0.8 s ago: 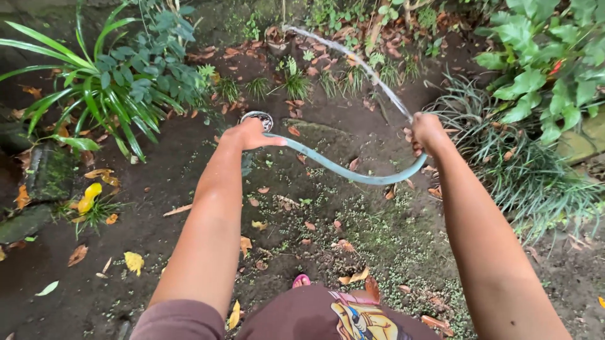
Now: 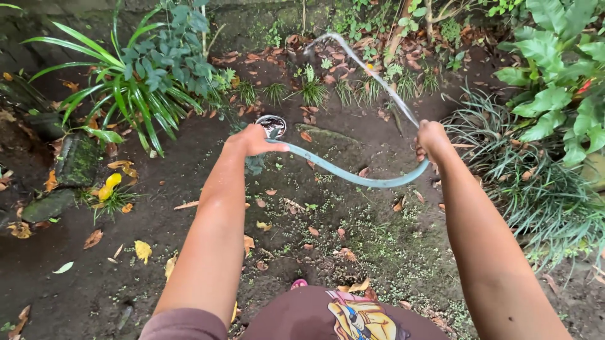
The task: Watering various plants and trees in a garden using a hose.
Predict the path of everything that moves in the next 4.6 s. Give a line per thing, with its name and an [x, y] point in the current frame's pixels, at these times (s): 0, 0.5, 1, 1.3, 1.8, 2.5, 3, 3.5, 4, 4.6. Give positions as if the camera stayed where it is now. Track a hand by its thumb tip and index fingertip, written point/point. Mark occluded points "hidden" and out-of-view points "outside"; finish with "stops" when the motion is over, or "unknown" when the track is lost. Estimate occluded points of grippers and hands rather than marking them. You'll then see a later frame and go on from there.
light blue garden hose: [348, 177] [354, 178] [354, 178] [354, 178] [355, 178] [354, 177] [356, 175] [372, 177] [395, 184] [390, 180]
left hand: [285, 152]/[260, 149] [292, 155]/[263, 153] [292, 155]/[264, 154] [294, 153]/[266, 152] [294, 153]/[265, 152] [294, 153]/[265, 152] [297, 153]/[269, 152] [316, 148]/[286, 144] [344, 149]/[315, 145] [338, 146]/[309, 141]
right hand: [422, 124]/[418, 137] [427, 127]/[425, 140] [427, 128]/[423, 140] [428, 130]/[425, 141] [428, 130]/[425, 140] [426, 129]/[423, 140] [429, 126]/[426, 138] [455, 141]/[451, 148] [490, 160]/[483, 168] [479, 158]/[475, 165]

